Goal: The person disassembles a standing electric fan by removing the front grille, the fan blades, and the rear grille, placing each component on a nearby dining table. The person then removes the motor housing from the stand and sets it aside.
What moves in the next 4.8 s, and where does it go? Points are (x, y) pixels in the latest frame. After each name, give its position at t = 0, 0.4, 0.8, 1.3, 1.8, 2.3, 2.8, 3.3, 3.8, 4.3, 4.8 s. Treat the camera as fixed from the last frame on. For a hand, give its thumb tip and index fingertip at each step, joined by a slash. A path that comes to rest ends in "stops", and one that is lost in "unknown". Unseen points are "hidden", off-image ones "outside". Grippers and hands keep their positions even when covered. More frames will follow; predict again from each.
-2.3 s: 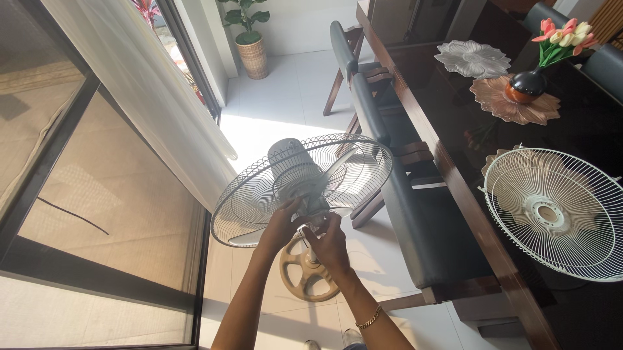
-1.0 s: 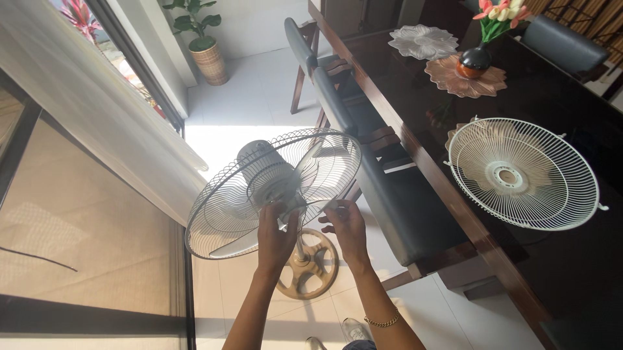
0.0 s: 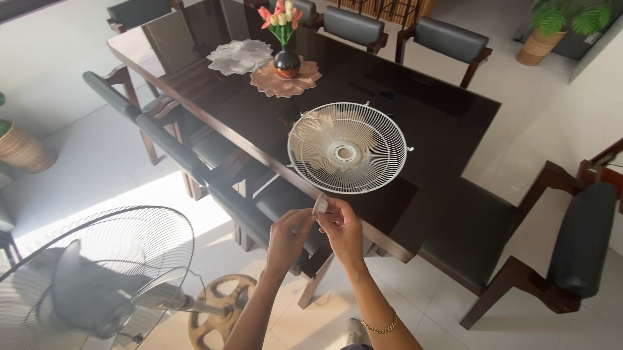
white blade cap: (320, 205) (373, 179) (397, 167) (383, 186) (397, 186) (384, 189) stops
translucent three-blade fan rotor: (103, 317) (103, 317) (103, 317) (103, 317) (103, 317) (103, 317) (103, 317) (103, 317) (103, 317) (103, 317) (90, 327)
white front fan grille: (346, 150) (346, 150) (346, 150) (335, 153) stops
left hand: (312, 218)/(312, 209) (371, 187)/(369, 181) (372, 171)/(370, 168) (351, 204)/(348, 192) (348, 194)/(349, 194) (354, 190)/(344, 180) (324, 214)/(309, 204) (230, 333)/(208, 326) outside outside (104, 347)/(55, 334)
right hand: (318, 214)/(324, 201) (378, 187)/(383, 176) (400, 169)/(409, 161) (385, 183)/(391, 177) (401, 184)/(405, 178) (390, 187)/(390, 181) (366, 188)/(368, 184) (273, 264)/(267, 256) (201, 345)/(197, 323) (125, 336)/(112, 293) (106, 344)/(92, 309)

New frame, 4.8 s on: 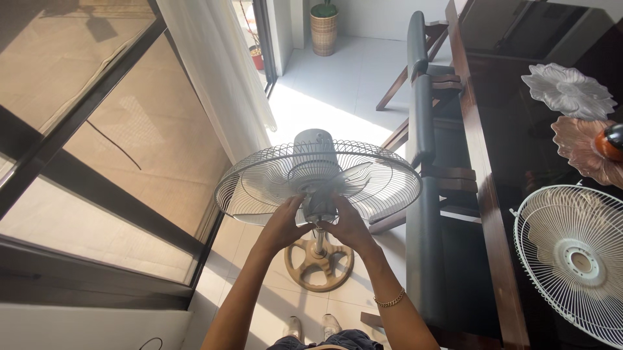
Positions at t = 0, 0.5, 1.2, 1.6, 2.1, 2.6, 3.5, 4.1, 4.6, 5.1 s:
translucent three-blade fan rotor: (318, 206) (319, 205) (320, 206) (319, 206) (321, 208) (322, 207) (320, 215) (321, 222) (326, 229) (335, 238)
left hand: (315, 227)/(305, 191) (321, 229)/(316, 191) (319, 230)/(314, 197) (324, 233)/(316, 193) (321, 221)/(317, 198) (323, 222)/(317, 203) (315, 230)/(313, 205) (315, 235)/(313, 210) (317, 240)/(319, 214) (326, 245)/(329, 223)
right hand: (316, 225)/(327, 197) (317, 222)/(325, 200) (314, 223)/(320, 198) (316, 223)/(320, 203) (313, 223)/(318, 207) (316, 222)/(322, 206) (316, 232)/(326, 200) (328, 242)/(335, 212) (333, 248)/(339, 224) (352, 249)/(354, 241)

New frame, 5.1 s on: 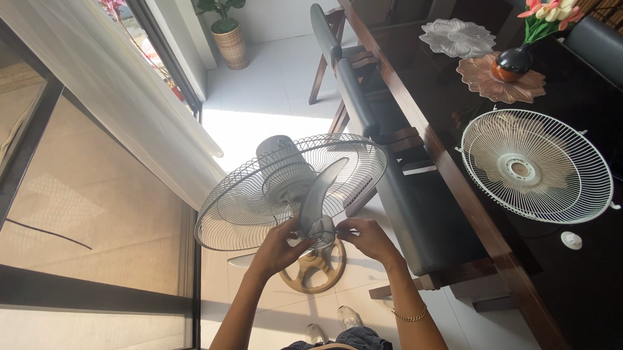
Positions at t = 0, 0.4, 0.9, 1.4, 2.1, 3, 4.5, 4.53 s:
translucent three-blade fan rotor: (320, 232) (335, 233) (386, 231) (471, 227) (493, 219) (509, 152) stops
left hand: (315, 241)/(310, 220) (331, 247)/(322, 221) (359, 242)/(354, 223) (404, 236)/(368, 213) (426, 226)/(426, 218) (465, 172)/(454, 169) (489, 150)/(483, 147) (489, 150)/(483, 147)
right hand: (339, 235)/(338, 228) (355, 238)/(354, 231) (415, 243)/(416, 235) (509, 252)/(507, 246) (556, 267)/(552, 251) (575, 211)/(566, 206) (541, 201)/(534, 197) (541, 201)/(533, 197)

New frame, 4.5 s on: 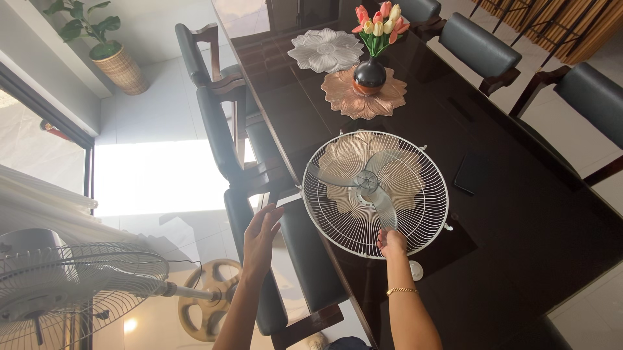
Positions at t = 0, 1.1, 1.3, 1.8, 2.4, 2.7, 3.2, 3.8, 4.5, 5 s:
rear grille lock nut: (35, 306) (35, 306) (35, 306) (35, 306) (35, 306) (35, 306) (30, 300) (32, 298) (42, 293) (39, 294)
left hand: (268, 214)/(275, 205) (187, 264)/(199, 254) (136, 303)/(155, 292) outside outside outside/(1, 346) (19, 313)/(20, 307) (21, 306)/(37, 308) (42, 301)/(31, 300) (19, 301)/(35, 299)
right hand: (389, 231)/(385, 226) (268, 214)/(262, 204) (209, 247)/(201, 237) (95, 322)/(84, 316) (49, 338)/(44, 339) (73, 302)/(74, 308) (49, 291)/(59, 292) (55, 288)/(56, 295) (63, 283)/(67, 288) (70, 280)/(58, 289)

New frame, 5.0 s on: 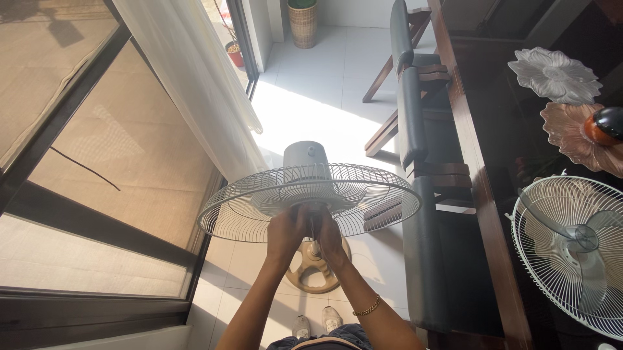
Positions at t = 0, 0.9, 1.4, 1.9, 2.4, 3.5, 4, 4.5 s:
left hand: (305, 208)/(303, 210) (310, 205)/(303, 209) (304, 206)/(304, 217) (303, 214)/(320, 211) (294, 214)/(302, 214) (295, 215)/(305, 217) (303, 212)/(299, 216) (296, 215)/(296, 218)
right hand: (324, 206)/(308, 207) (324, 207)/(307, 207) (320, 208)/(306, 217) (310, 214)/(319, 211) (322, 218)/(324, 210) (320, 220)/(323, 209) (317, 224)/(320, 210) (321, 226)/(318, 215)

